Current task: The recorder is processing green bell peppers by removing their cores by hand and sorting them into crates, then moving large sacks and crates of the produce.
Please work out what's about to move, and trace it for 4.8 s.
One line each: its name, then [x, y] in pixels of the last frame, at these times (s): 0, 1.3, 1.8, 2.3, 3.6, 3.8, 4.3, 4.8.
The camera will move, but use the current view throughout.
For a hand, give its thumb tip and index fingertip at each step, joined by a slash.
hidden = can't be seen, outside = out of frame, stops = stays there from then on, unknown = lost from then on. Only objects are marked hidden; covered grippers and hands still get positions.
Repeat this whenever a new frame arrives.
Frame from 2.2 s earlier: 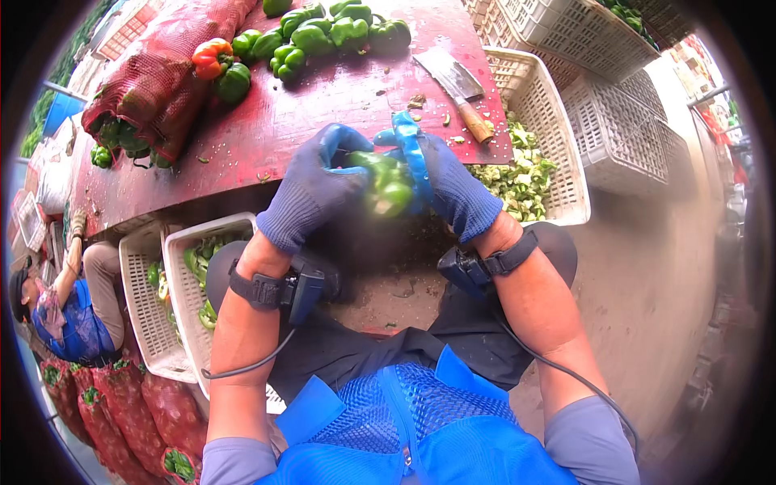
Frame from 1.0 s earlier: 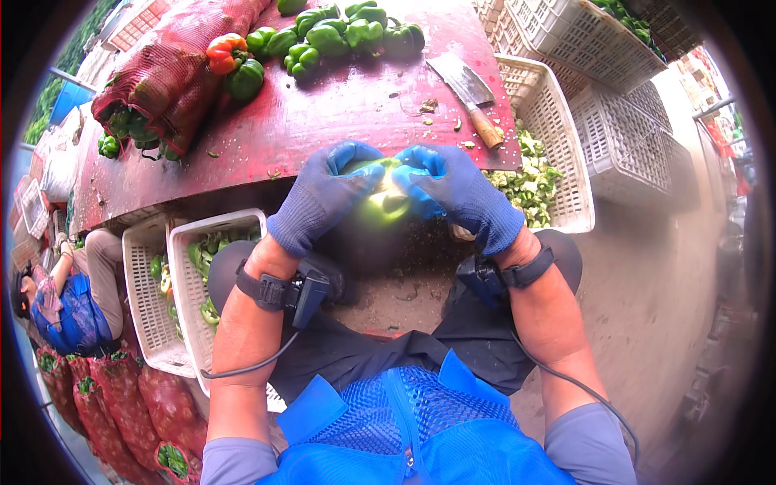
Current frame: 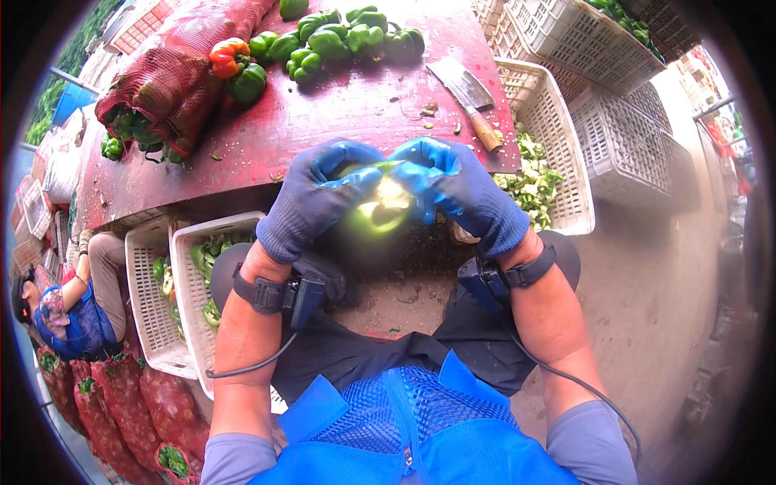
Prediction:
green bell pepper: [381, 198] [444, 183] [395, 170] [378, 191] [388, 209] [390, 210] [394, 192] [389, 186]
left hand: [375, 174]/[376, 161] [411, 147]/[407, 133] [383, 150]/[376, 140] [375, 168]/[375, 167] [389, 177]/[385, 177] [390, 179]/[386, 166] [380, 162]/[376, 154] [396, 200]/[395, 166]
right hand: [405, 194]/[393, 177] [273, 157]/[257, 130] [404, 183]/[401, 147] [384, 183]/[389, 167] [398, 195]/[393, 195] [396, 188]/[391, 187] [401, 163]/[396, 164] [404, 188]/[404, 173]

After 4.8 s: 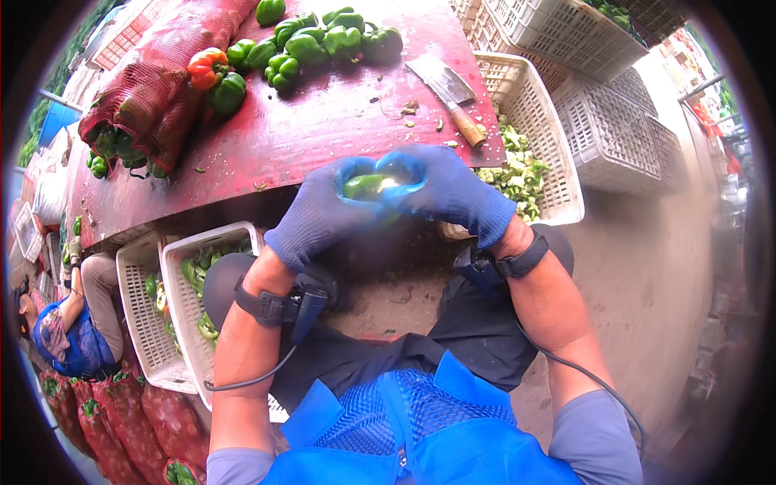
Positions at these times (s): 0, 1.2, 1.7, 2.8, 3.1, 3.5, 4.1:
green bell pepper: [371, 192] [365, 198] [162, 261] hidden hidden hidden hidden
green bell pepper: [281, 72] [281, 72] [281, 72] [281, 72] [281, 72] [280, 74] [336, 149]
left hand: [379, 206]/[376, 171] [360, 201]/[369, 191] [156, 269]/[150, 251] [226, 232]/[213, 217] [282, 97]/[251, 77] [299, 82]/[272, 72] [336, 123]/[332, 159]
right hand: [386, 194]/[385, 177] [422, 129]/[430, 98] [531, 109]/[541, 91] [443, 146]/[448, 130] [421, 167]/[428, 147] [412, 172]/[418, 156] [365, 161]/[377, 131]

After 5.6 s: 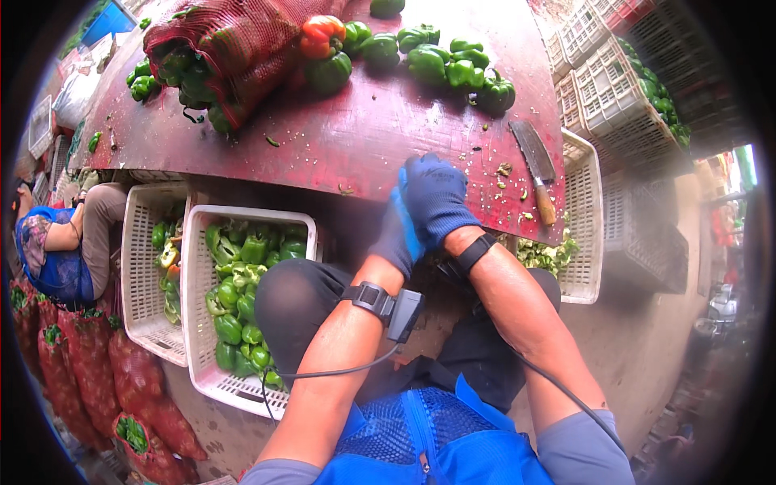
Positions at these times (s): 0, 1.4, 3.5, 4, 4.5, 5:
green bell pepper: hidden hidden [502, 224] [488, 206] [459, 206] [474, 220]
left hand: [456, 205]/[454, 179] [433, 170]/[456, 163] [464, 205]/[462, 212] [443, 190]/[437, 195] [431, 201]/[421, 207] [450, 201]/[442, 207]
right hand: [408, 179]/[415, 173] [406, 149]/[421, 141] [487, 209]/[474, 189] [469, 213]/[488, 170] [455, 210]/[466, 191] [455, 215]/[466, 192]

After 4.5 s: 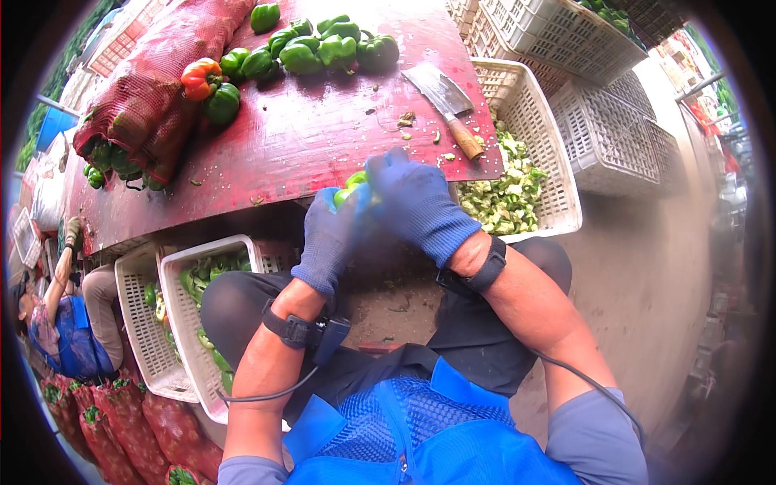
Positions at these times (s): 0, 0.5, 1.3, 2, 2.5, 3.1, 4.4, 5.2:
green bell pepper: [355, 192] [367, 200] [365, 203] [368, 216] [370, 226] [376, 217] [358, 212] [171, 314]
left hand: [355, 192]/[352, 201] [362, 187]/[364, 195] [355, 193]/[360, 185] [353, 186]/[368, 191] [361, 208]/[372, 201] [377, 204]/[380, 193] [362, 223]/[356, 185] [151, 304]/[157, 300]
right hand: [375, 193]/[379, 171] [377, 198]/[380, 171] [372, 205]/[376, 172] [376, 208]/[377, 185] [384, 218]/[376, 192] [390, 220]/[386, 187] [500, 119]/[514, 88] [506, 136]/[508, 114]

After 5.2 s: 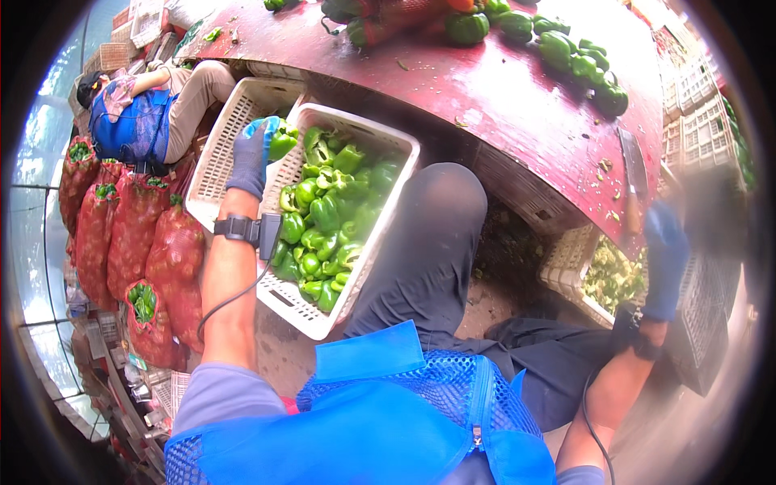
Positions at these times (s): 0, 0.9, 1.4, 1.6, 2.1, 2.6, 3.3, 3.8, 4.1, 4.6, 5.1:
dark green bell pepper: [610, 101] [610, 101] [603, 91] [600, 100] [566, 160] [550, 170] [557, 178] [547, 182] [544, 179] [543, 184] [541, 189]
light green bell pepper: [587, 70] [587, 70] [587, 70] [575, 72] [567, 107] stops
left hand: [270, 119]/[276, 121] [312, 174]/[306, 170] [295, 176]/[285, 167] [309, 135]/[300, 125] [539, 143]/[521, 140] [543, 185]/[544, 178] [546, 178]/[538, 194] [552, 191]/[561, 192] [555, 207]/[562, 200] [570, 206]/[574, 194] [561, 196]/[564, 186]
right hand: [649, 217]/[658, 205] [610, 168]/[631, 160] [589, 97]/[611, 97] [586, 112]/[605, 113] [559, 179]/[574, 144] [543, 179]/[554, 147] [561, 162]/[565, 150] [552, 171]/[557, 152] [547, 173]/[555, 159] [538, 164]/[550, 167] [539, 164]/[543, 164]

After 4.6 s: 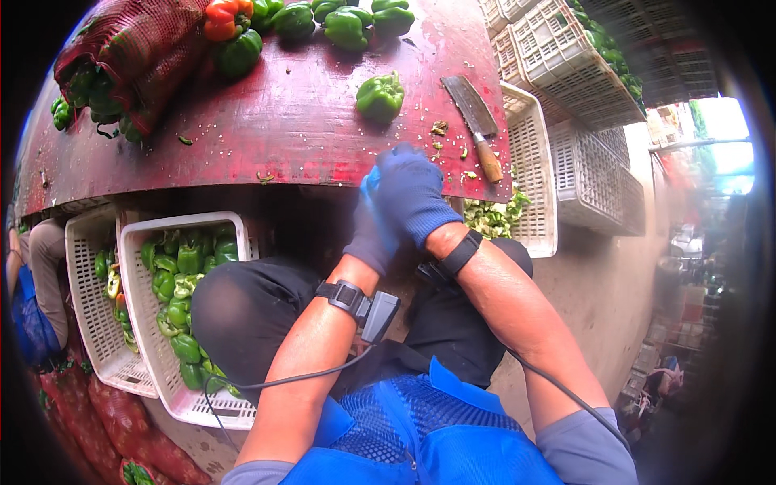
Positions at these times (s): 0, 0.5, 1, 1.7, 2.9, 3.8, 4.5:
dark green bell pepper: [389, 197] [390, 203] [392, 209] [469, 181] [424, 192] [421, 171] [400, 319]
left hand: [428, 195]/[427, 179] [413, 186]/[412, 173] [384, 170]/[409, 173] [467, 177]/[470, 177] [426, 185]/[440, 176] [403, 188]/[399, 152] [407, 321]/[397, 248]
right hand: [374, 167]/[389, 160] [375, 163]/[379, 158] [384, 174]/[382, 143] [460, 177]/[451, 129] [426, 181]/[417, 138] [447, 123]/[432, 102] [437, 138]/[414, 124]

